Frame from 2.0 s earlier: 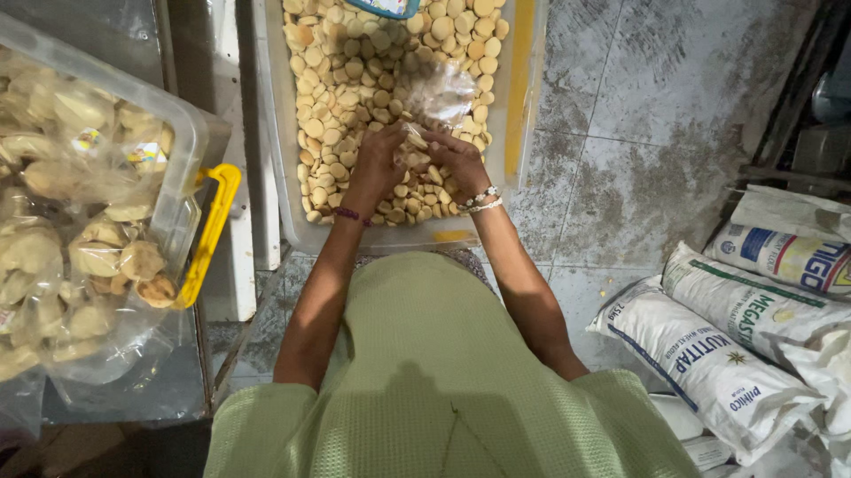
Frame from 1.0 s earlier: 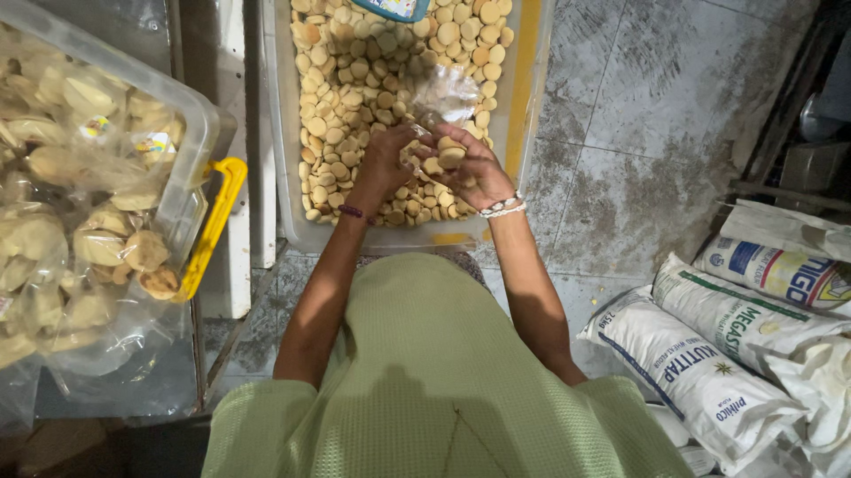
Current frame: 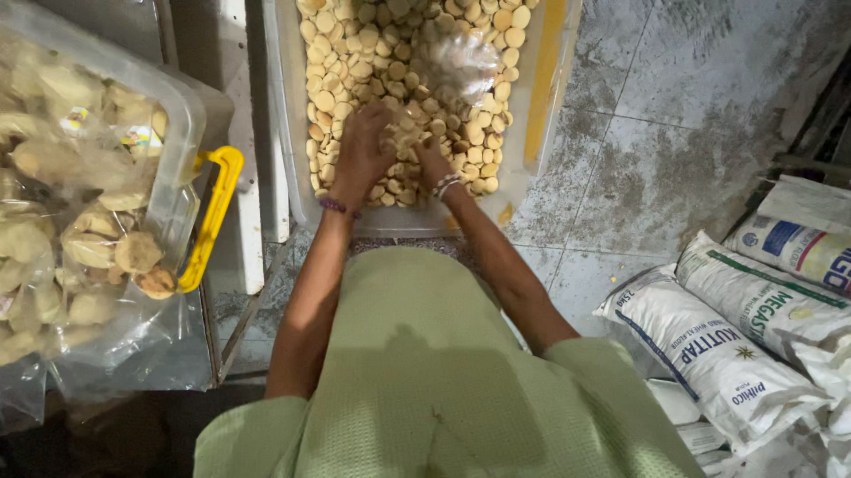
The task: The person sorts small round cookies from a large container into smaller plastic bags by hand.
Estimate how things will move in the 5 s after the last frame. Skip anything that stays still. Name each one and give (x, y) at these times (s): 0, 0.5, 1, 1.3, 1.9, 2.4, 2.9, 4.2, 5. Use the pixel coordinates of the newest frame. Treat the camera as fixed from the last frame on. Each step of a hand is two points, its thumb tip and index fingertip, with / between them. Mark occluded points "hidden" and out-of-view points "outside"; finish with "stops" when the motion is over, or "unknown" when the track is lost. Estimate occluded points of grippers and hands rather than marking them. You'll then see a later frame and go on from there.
small clear plastic cookie bag: (403, 133) (390, 132) (402, 130) (403, 133) (404, 121) (412, 132) (418, 125) (414, 83) (398, 40)
handful of round cookies: hidden hidden (453, 133) (454, 138) (456, 147) (458, 156) hidden hidden hidden
left hand: (386, 146)/(392, 119) (366, 147)/(373, 116) (386, 140)/(386, 112) (387, 134)/(388, 110) (387, 132)/(393, 109) (387, 136)/(403, 111) (407, 134)/(422, 118) (386, 67)/(407, 60) (391, 48)/(382, 15)
right hand: (416, 160)/(414, 143) (422, 161)/(422, 147) (447, 138)/(443, 122) (493, 141)/(485, 126) (443, 152)/(441, 134) (469, 137)/(447, 128) (436, 145)/(422, 129) (432, 119)/(420, 75) outside

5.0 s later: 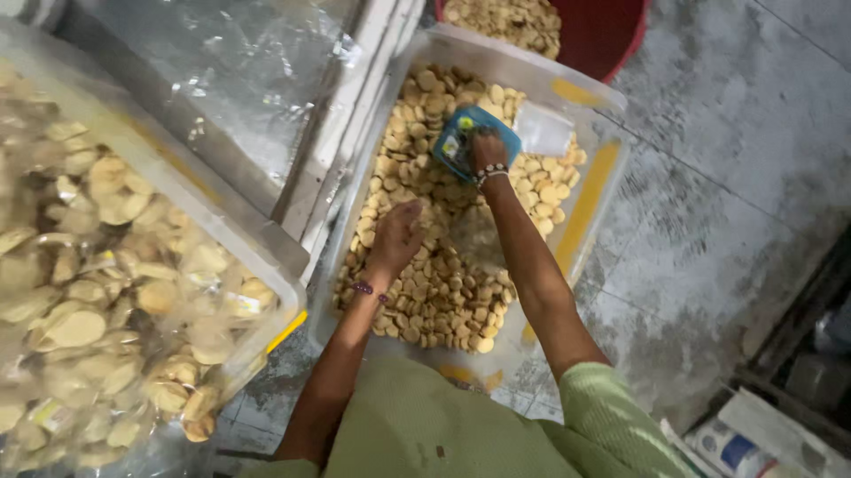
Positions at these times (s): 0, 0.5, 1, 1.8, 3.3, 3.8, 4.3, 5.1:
small clear plastic cookie bag: (428, 223) (429, 222) (428, 213) (439, 207) hidden hidden outside outside
left hand: (422, 228)/(419, 205) (414, 227)/(418, 204) (416, 225)/(417, 200) (427, 214)/(429, 189) unknown
right hand: (471, 139)/(472, 138) (479, 147)/(480, 130) (476, 143)/(475, 130) (477, 157)/(480, 150) unknown

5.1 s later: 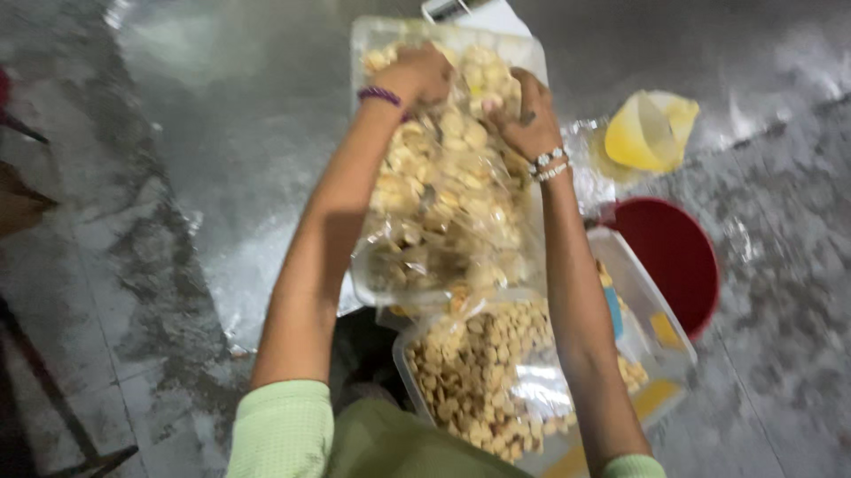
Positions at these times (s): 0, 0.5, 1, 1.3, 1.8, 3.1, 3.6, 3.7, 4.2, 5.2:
small clear plastic cookie bag: hidden hidden hidden hidden hidden (615, 381) (626, 377) (624, 379) (580, 392) (576, 349)
left hand: (437, 88)/(453, 74) (443, 82)/(460, 62) (455, 101)/(475, 67) (487, 260)/(487, 206) (578, 352)/(606, 333) (616, 385)/(619, 374) (630, 353)/(632, 355) (630, 359)/(628, 362) (592, 362)/(579, 371) (564, 330)/(581, 329)
right hand: (487, 108)/(518, 67) (485, 92)/(486, 95) (469, 128)/(466, 92) (481, 265)/(501, 214) (589, 354)/(591, 340) (606, 400)/(606, 389) (629, 390)/(646, 380) (635, 386)/(652, 375) (620, 393)/(610, 393) (612, 342)/(617, 341)

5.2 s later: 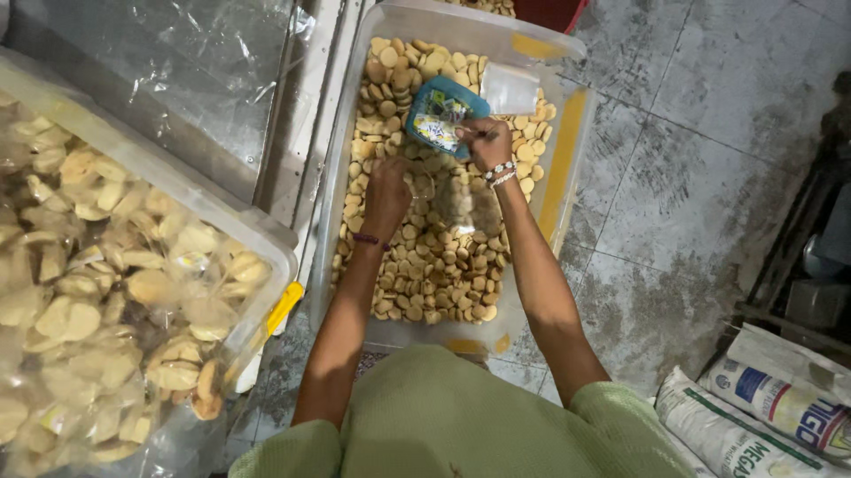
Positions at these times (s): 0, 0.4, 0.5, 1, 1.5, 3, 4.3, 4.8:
small clear plastic cookie bag: (420, 189) (423, 184) (426, 185) (432, 192) (421, 175) (428, 224) (441, 230) (432, 233)
small printed paper label: hidden (458, 133) (453, 141) (432, 170) hidden hidden hidden hidden
left hand: (395, 183)/(410, 165) (398, 176)/(411, 167) (402, 176)/(415, 163) (415, 181)/(422, 158) (396, 179)/(411, 156) (401, 225)/(418, 203) (419, 232)/(433, 214) (407, 240)/(423, 221)
right hand: (460, 132)/(464, 125) (459, 139)/(464, 134) (439, 166)/(437, 161) (441, 165)/(444, 157) (470, 128)/(477, 113) (475, 248)/(448, 240) (457, 258)/(460, 252) (488, 256)/(472, 239)

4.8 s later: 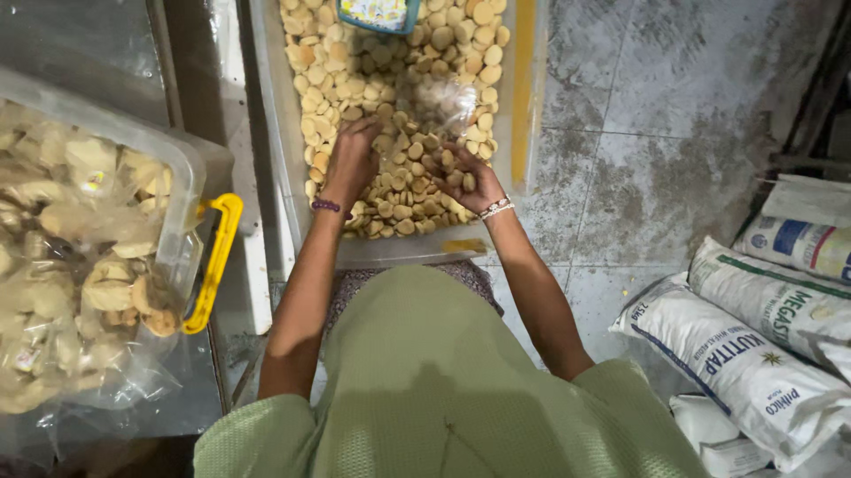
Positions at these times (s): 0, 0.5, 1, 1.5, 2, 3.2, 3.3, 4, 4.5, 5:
handful of round cookies: (456, 171) (449, 164) (442, 156) (398, 143) hidden hidden hidden hidden hidden hidden
handful of round cookies: hidden hidden hidden hidden hidden hidden hidden hidden (434, 162) (479, 152)
right hand: (461, 161)/(444, 145) (438, 146)/(439, 140) (438, 143)/(434, 137) (412, 138)/(403, 125) (420, 149)/(414, 133) (403, 162)/(405, 149) (406, 165)/(408, 150) (396, 172)/(392, 147) (436, 155)/(420, 142) (474, 127)/(471, 134)

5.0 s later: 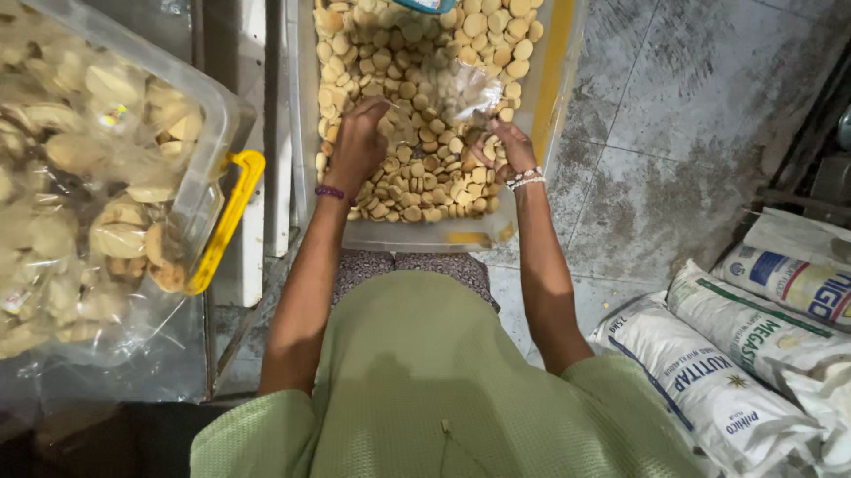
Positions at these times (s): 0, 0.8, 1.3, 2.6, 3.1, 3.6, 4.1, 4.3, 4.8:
small clear plastic cookie bag: (398, 126) (396, 119) (389, 114) (391, 109) (406, 111) (408, 116) (407, 115) (415, 116) (421, 85)
handful of round cookies: hidden hidden hidden (435, 173) (446, 168) (455, 200) (463, 179) hidden hidden
left hand: (369, 127)/(388, 102) (372, 129)/(382, 98) (364, 126)/(376, 96) (364, 123)/(377, 88) (377, 124)/(393, 94) (383, 126)/(394, 97) (383, 129)/(396, 99) (390, 129)/(399, 99) (414, 116)/(416, 97)
right hand: (491, 121)/(487, 129) (394, 168)/(397, 163) (428, 143)/(431, 133) (445, 148)/(421, 155) (435, 174)/(430, 166) (451, 209)/(438, 202) (462, 179)/(460, 170) (495, 166)/(499, 164) (460, 148)/(476, 127)

